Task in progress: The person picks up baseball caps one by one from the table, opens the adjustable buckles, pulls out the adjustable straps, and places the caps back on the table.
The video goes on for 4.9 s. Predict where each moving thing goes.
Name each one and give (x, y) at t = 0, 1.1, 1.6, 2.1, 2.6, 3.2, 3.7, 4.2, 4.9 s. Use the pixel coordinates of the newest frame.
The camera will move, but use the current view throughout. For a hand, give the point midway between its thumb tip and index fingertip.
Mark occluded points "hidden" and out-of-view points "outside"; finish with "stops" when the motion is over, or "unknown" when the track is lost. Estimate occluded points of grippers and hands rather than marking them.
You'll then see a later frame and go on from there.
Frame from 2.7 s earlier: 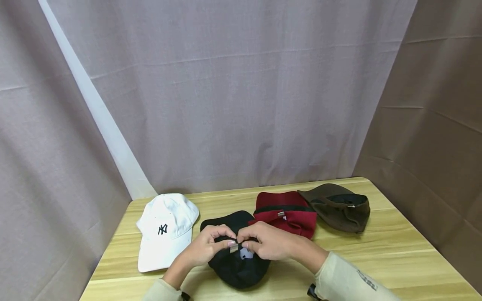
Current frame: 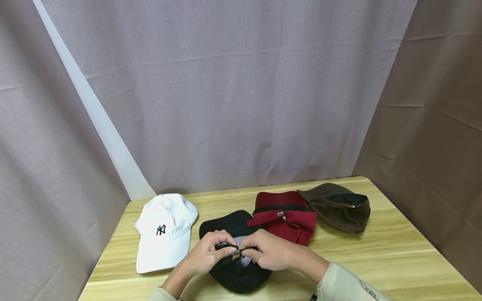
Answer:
left hand: (244, 249) (241, 237) (240, 236) (240, 237) (239, 239) (240, 240) (240, 243) (238, 242) (233, 239)
right hand: (252, 256) (243, 241) (245, 242) (244, 242) (244, 245) (244, 249) (246, 249) (246, 245) (253, 236)

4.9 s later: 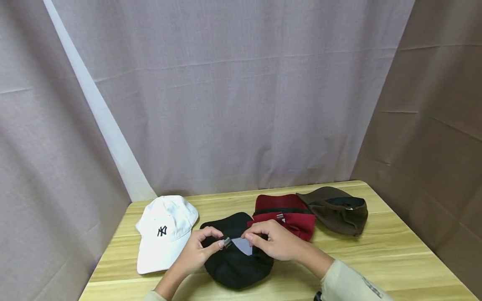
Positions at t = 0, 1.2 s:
left hand: (233, 240) (217, 248)
right hand: (253, 237) (281, 229)

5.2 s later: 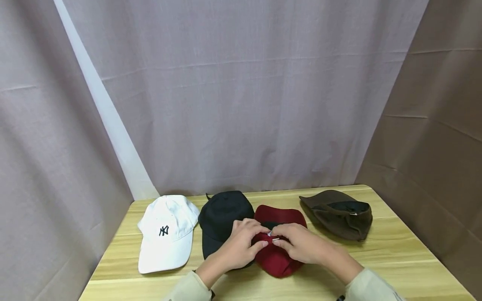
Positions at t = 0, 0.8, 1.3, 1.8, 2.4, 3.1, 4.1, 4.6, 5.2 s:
red baseball cap: (279, 239) (279, 252) (278, 253) stops

